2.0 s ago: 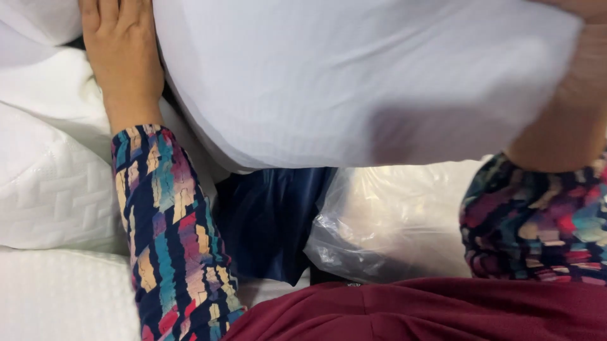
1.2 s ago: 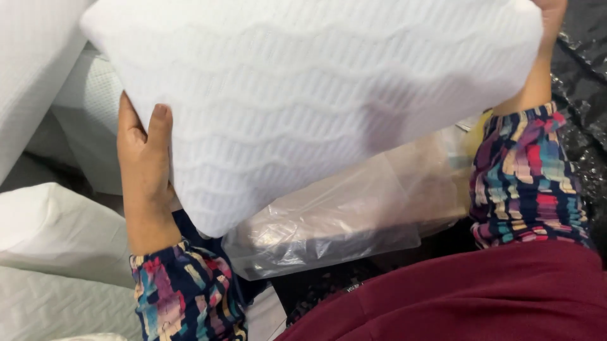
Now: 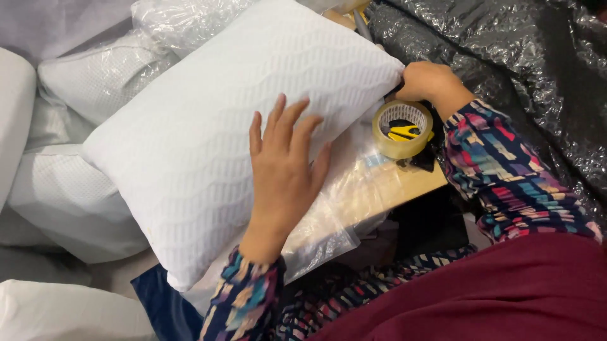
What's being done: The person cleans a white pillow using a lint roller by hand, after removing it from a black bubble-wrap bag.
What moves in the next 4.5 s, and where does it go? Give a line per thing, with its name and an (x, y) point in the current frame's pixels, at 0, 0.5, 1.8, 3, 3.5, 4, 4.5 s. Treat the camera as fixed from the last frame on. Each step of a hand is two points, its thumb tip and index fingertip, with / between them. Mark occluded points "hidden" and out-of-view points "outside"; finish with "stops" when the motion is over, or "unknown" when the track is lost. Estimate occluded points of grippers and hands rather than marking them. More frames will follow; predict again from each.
lint roller with dark handle: hidden hidden (393, 24) (214, 192) (337, 70) (329, 108) (219, 203)
left hand: (327, 148)/(321, 126) (301, 112)/(311, 93) (309, 136)/(292, 110) (170, 198)/(145, 179) (177, 199)/(153, 183) (177, 204)/(154, 187) (165, 224)/(149, 194)
right hand: (389, 100)/(413, 94) (394, 100)/(404, 89) (407, 47)/(395, 22) (274, 203)/(251, 186) (361, 124)/(356, 96) (358, 157)/(350, 135) (273, 223)/(250, 210)

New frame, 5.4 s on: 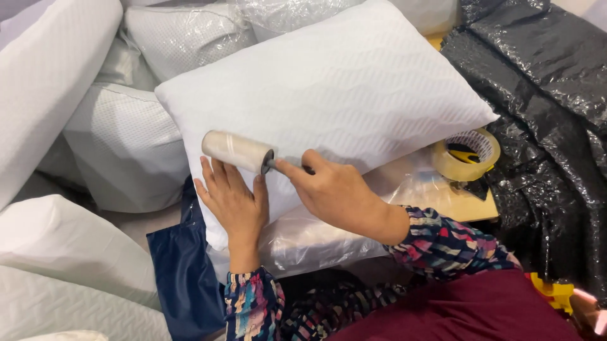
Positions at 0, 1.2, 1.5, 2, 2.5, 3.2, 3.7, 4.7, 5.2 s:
lint roller with dark handle: (252, 156) (332, 25) (364, 9) (216, 89) (410, 22) (404, 94) (310, 196) (344, 165) (351, 145)
left hand: (264, 175)/(227, 152) (260, 178)/(226, 153) (261, 177)/(226, 152) (267, 178)/(231, 154) (264, 177)/(228, 151) (264, 177)/(228, 150) (254, 184)/(227, 151) (260, 202)/(227, 151) (260, 199)/(225, 150)
right hand: (301, 175)/(283, 160) (352, 42)/(348, 35) (377, 29)/(378, 25) (255, 101)/(247, 95) (427, 51)/(428, 36) (420, 140)/(423, 120) (348, 217)/(341, 203) (376, 196)/(371, 180) (381, 181)/(378, 164)

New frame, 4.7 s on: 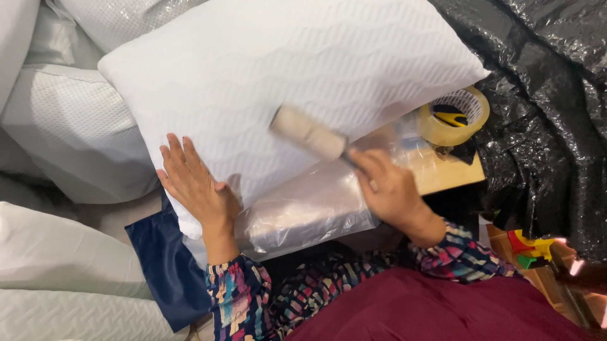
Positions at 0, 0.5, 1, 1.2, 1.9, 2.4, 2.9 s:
lint roller with dark handle: (321, 140) (326, 118) (404, 43) (413, 37) (429, 20) (245, 196) (425, 27)
left hand: (228, 193)/(185, 136) (228, 189)/(184, 135) (231, 186)/(185, 135) (230, 183)/(185, 135) (222, 180)/(183, 138) (176, 220)/(153, 172) (195, 196)/(168, 168)
right hand: (358, 171)/(352, 154) (362, 156)/(358, 137) (423, 91)/(424, 74) (427, 85)/(430, 67) (442, 64)/(444, 46) (299, 198)/(282, 185) (443, 76)/(447, 56)

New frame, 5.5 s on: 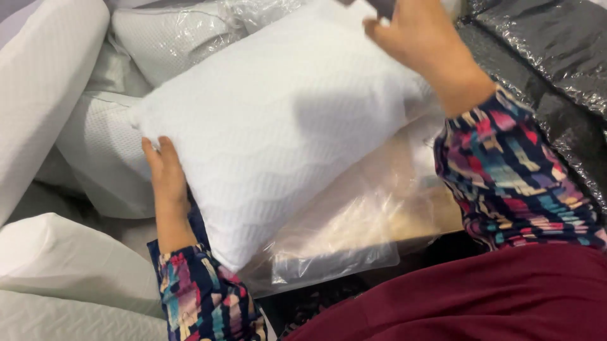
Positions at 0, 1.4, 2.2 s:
white pillow with wavy pattern: (280, 123) (320, 115) (320, 115)
lint roller with dark handle: hidden (327, 173) (306, 186)
left hand: (159, 133)/(148, 132) (243, 196)/(204, 179) (243, 197)/(205, 179)

